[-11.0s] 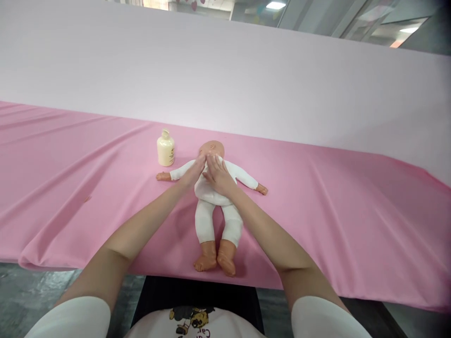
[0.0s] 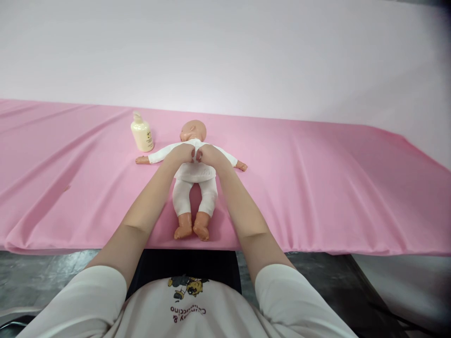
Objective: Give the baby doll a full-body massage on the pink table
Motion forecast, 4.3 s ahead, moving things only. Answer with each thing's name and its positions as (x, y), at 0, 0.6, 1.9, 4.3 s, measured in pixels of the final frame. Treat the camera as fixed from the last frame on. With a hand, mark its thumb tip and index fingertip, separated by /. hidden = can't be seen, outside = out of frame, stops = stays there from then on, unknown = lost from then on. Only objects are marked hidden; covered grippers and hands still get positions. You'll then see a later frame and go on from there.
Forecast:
right hand: (201, 160)/(196, 162) (200, 152)/(196, 150) (208, 163)/(204, 159) (200, 157)/(194, 150)

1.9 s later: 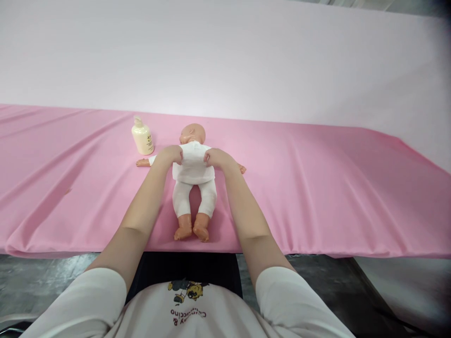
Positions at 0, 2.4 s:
right hand: (208, 165)/(204, 162) (199, 159)/(194, 153)

